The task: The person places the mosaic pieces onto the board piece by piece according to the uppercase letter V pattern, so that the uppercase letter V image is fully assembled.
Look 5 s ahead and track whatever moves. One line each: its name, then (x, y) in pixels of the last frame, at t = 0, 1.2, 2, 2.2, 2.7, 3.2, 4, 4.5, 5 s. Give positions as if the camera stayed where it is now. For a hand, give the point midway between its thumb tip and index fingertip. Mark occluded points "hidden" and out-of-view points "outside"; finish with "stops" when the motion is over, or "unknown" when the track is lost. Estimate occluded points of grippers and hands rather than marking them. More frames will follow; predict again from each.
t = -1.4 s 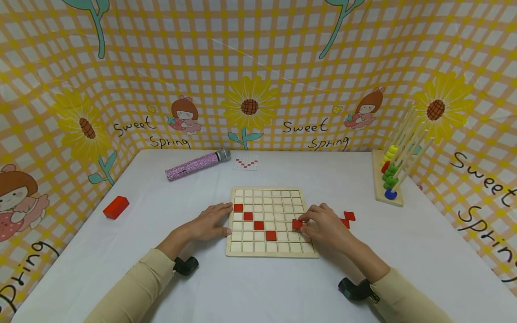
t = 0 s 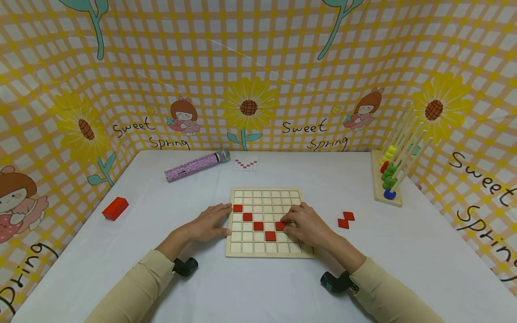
red square mosaic tile: (343, 223) (343, 223) (343, 223) (343, 221) (344, 225) (346, 227) (322, 219) (303, 217) (293, 216)
right hand: (296, 225) (325, 219) (347, 220) (350, 222) (356, 225) (357, 227) (334, 220) (316, 216) (305, 215)

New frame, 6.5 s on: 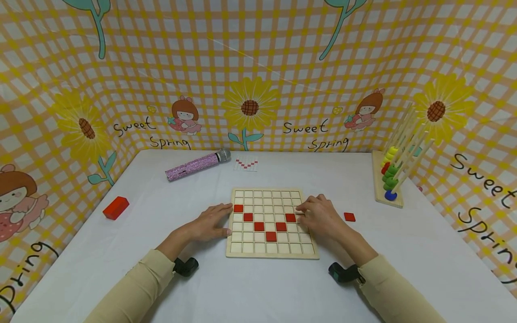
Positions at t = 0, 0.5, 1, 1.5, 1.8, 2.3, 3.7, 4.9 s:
red square mosaic tile: (350, 217) (350, 217) (350, 217) (349, 216) (349, 216) (350, 217) (310, 209) hidden
right hand: (311, 214) (330, 212) (350, 213) (359, 215) (362, 215) (365, 216) (327, 209) unknown

